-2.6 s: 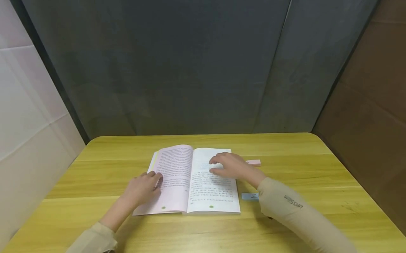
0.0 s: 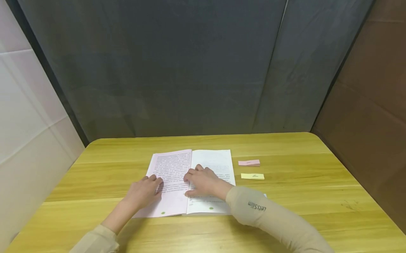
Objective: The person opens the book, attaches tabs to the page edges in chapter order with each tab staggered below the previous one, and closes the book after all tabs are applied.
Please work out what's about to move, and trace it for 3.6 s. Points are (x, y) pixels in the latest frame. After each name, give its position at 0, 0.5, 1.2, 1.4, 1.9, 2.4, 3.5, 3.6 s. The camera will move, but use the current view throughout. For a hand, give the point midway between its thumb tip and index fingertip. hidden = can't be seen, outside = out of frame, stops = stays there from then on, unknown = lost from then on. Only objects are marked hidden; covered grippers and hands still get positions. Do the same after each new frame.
right hand: (177, 187) (176, 195) (176, 198) (175, 201) (176, 205) (175, 205) (195, 194) (199, 193)

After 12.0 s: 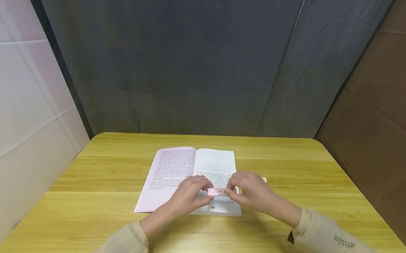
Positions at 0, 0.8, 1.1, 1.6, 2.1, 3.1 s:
pink sticky tab pad: (219, 192) (217, 193) (217, 193) (214, 195) (204, 216) (191, 234)
single pink sticky tab: hidden (219, 191) (218, 190) (219, 187) (226, 176) (232, 168)
left hand: (204, 192) (204, 193) (203, 192) (196, 197) (185, 216) (173, 235)
right hand: (219, 192) (216, 196) (216, 196) (221, 186) (228, 177) (233, 169)

